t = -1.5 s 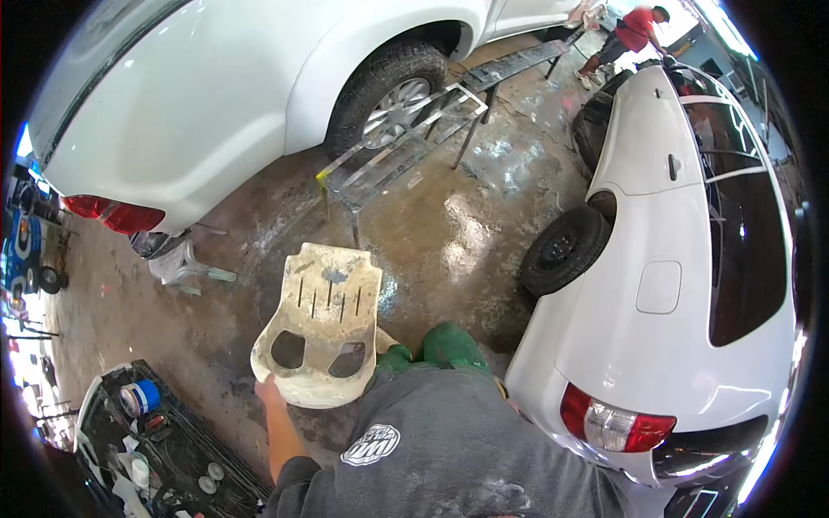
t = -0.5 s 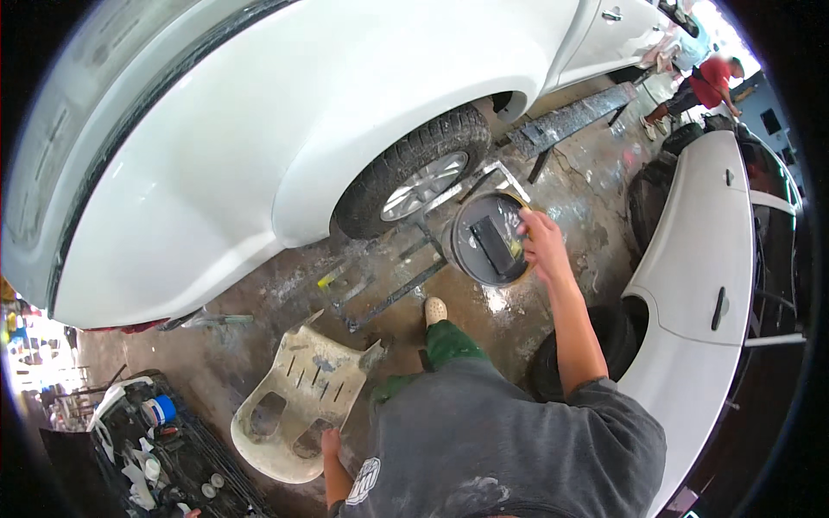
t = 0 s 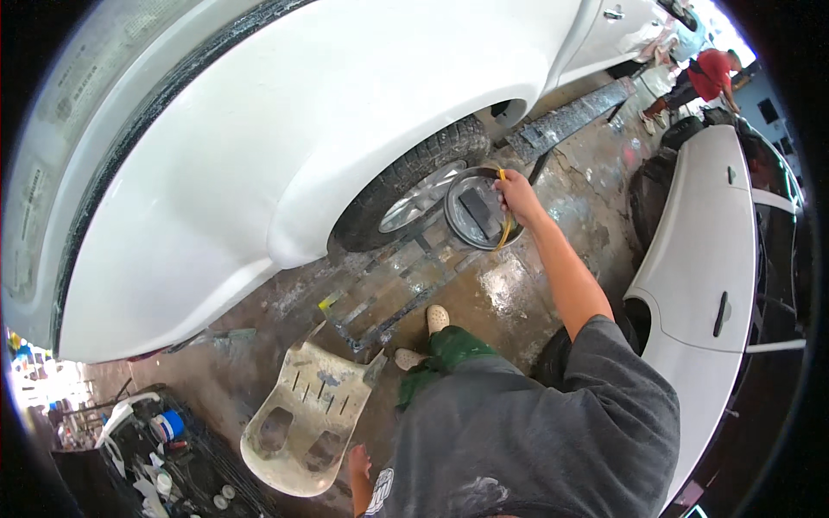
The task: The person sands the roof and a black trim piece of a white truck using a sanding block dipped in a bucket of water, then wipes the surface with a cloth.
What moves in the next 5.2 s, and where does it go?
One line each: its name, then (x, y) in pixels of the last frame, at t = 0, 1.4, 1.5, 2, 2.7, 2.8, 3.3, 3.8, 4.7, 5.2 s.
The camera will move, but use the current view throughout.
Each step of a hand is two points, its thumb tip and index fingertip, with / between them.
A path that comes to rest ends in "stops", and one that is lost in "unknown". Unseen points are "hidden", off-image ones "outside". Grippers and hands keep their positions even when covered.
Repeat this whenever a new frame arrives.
sandpaper sheet with yellow backing: hidden hidden hidden (487, 194) (506, 198) (499, 205) (489, 216) (490, 252) (441, 321) (473, 215)
left hand: (369, 448)/(367, 446) (414, 360)/(414, 361) (431, 384)/(432, 385) (464, 401)/(469, 404) (492, 208)/(486, 202) (482, 205)/(477, 201) (473, 222)/(470, 217) (479, 256)/(472, 255) (434, 334)/(430, 335) (474, 226)/(462, 223)
right hand: (497, 183)/(493, 182) (464, 226)/(463, 222) (464, 230)/(462, 225) (500, 203)/(489, 191) (533, 192)/(495, 200) (515, 199)/(489, 209) (502, 205)/(495, 205) (507, 232)/(495, 233) (492, 228)/(487, 228) (513, 180)/(509, 183)

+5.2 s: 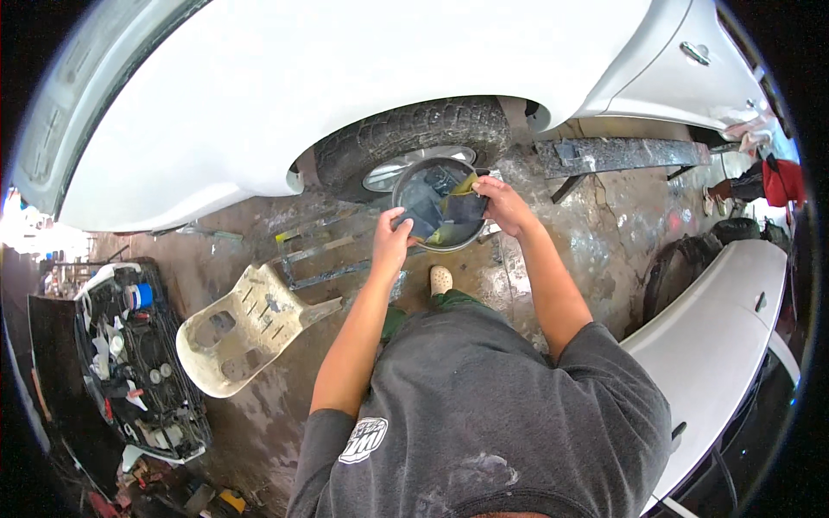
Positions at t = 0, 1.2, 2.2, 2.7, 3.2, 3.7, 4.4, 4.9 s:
sandpaper sheet with yellow backing: (418, 207) (403, 197) (412, 220) (409, 217) (419, 208) (413, 209) (454, 210) (424, 230)
left hand: (411, 218)/(405, 210) (378, 207)/(378, 188) (378, 223)/(376, 217) (372, 224)/(369, 221) (385, 212)/(387, 209) (391, 230)/(401, 223) (445, 218)/(438, 219) (413, 243)/(410, 248)
right hand: (475, 185)/(472, 187) (467, 196)/(457, 197) (445, 223)/(447, 225) (449, 214)/(448, 216) (458, 189)/(449, 189) (467, 223)/(460, 219) (467, 196)/(465, 202) (439, 185)/(435, 189)

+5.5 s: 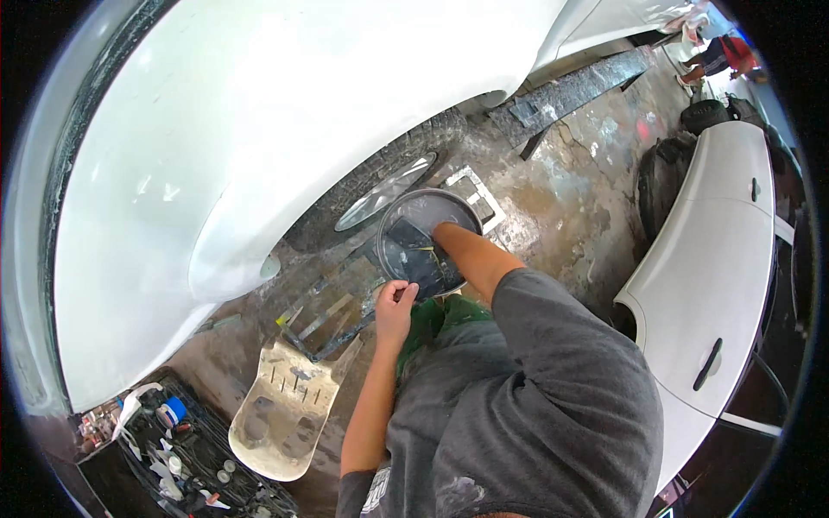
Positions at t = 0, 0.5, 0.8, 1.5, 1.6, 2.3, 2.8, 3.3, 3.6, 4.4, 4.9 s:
sandpaper sheet with yellow backing: (414, 263) (414, 253) (405, 256) (425, 229) (435, 237) hidden hidden (420, 258) (394, 220) (424, 226) (420, 220)
small dark sanding block: (523, 111) (523, 111) (523, 111) (523, 111) (523, 111) (531, 106) (552, 96) (499, 190) hidden hidden (494, 223)
left hand: (412, 285)/(409, 288) (408, 268)/(406, 271) (407, 268)/(403, 269) (437, 260)/(431, 249) (446, 257)/(442, 246) (425, 270)/(413, 282) (420, 273)/(408, 282) (400, 241)/(404, 239) (402, 232)/(407, 234) (434, 231)/(426, 211) (415, 227)/(405, 211)
right hand: (416, 214)/(416, 214) (438, 229)/(435, 226) (436, 226)/(432, 202) (496, 207)/(493, 197) (511, 193)/(507, 186) (510, 130)/(508, 124) (552, 106)/(548, 106) (470, 213)/(464, 197) (414, 251)/(408, 245) (432, 234)/(435, 224) (471, 264)/(470, 250)

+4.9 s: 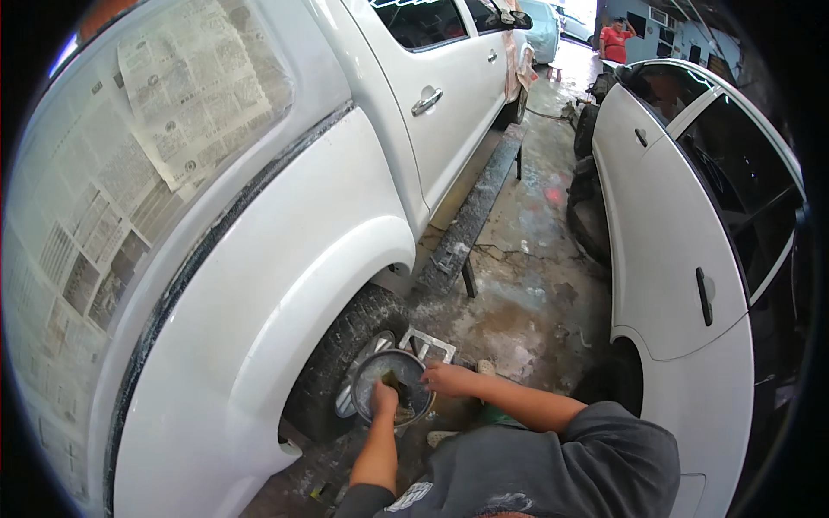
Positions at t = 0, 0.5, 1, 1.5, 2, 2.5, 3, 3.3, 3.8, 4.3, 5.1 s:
sandpaper sheet with yellow backing: (390, 381) (363, 377) (435, 450) (512, 441) (550, 471) (552, 444) (462, 437) (396, 381) (391, 372) (418, 369) outside
small dark sanding block: (416, 352) (451, 384) (484, 422) (509, 451) (546, 482) (548, 455) (460, 442) (397, 379) hidden hidden hidden
left hand: (387, 387)/(377, 379) (359, 387)/(354, 378) (413, 461)/(412, 452) outside outside outside outside outside outside outside unknown
right hand: (428, 390)/(424, 382) (448, 403)/(444, 393) (435, 440)/(428, 434) (518, 437)/(510, 427) (557, 467)/(552, 461) (556, 455)/(555, 438) (472, 433)/(472, 425) (402, 386)/(405, 376) (395, 381)/(392, 377) (416, 372)/(417, 368) outside

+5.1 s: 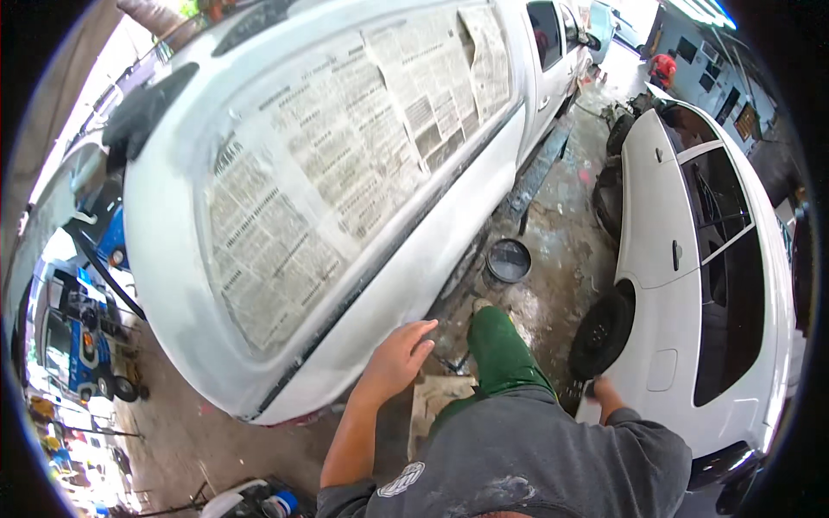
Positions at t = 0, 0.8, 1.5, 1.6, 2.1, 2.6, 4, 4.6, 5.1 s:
sandpaper sheet with yellow backing: (589, 388) (555, 307) outside outside (337, 10) (371, 6) outside hidden hidden
small dark sanding block: hidden (555, 307) outside outside hidden hidden hidden hidden hidden
left hand: (429, 344)/(432, 324) outside (238, 14)/(223, 24) (254, 7)/(238, 25) (260, 8)/(248, 29) outside/(267, 21) outside/(257, 23) (267, 2)/(251, 21) (257, 1)/(234, 19)
right hand: (590, 382)/(588, 380) (564, 295)/(558, 297) outside outside (323, 20)/(329, 28) (362, 10)/(366, 16) (399, 1)/(392, 2) (314, 15)/(307, 24) (340, 12)/(334, 17)

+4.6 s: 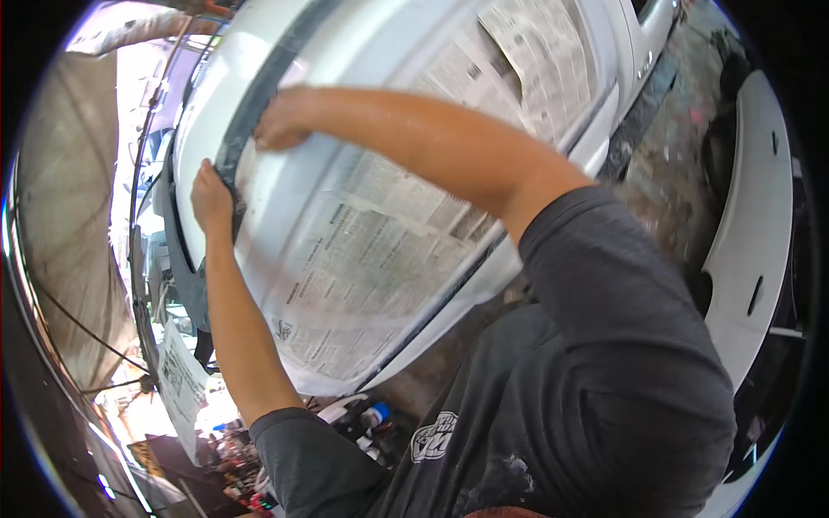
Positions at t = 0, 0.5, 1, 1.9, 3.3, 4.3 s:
sandpaper sheet with yellow backing: hidden hidden hidden hidden (277, 124) outside
small dark sanding block: hidden hidden hidden hidden (277, 124) outside
left hand: (206, 153)/(212, 158) (196, 165)/(196, 170) (202, 160)/(206, 167) (208, 158)/(219, 164) (207, 165)/(218, 170) (205, 172)/(214, 178)
right hand: (266, 137)/(270, 131) (294, 101)/(295, 98) (360, 19)/(359, 20) (255, 198)/(252, 189) (302, 129)/(293, 108) outside

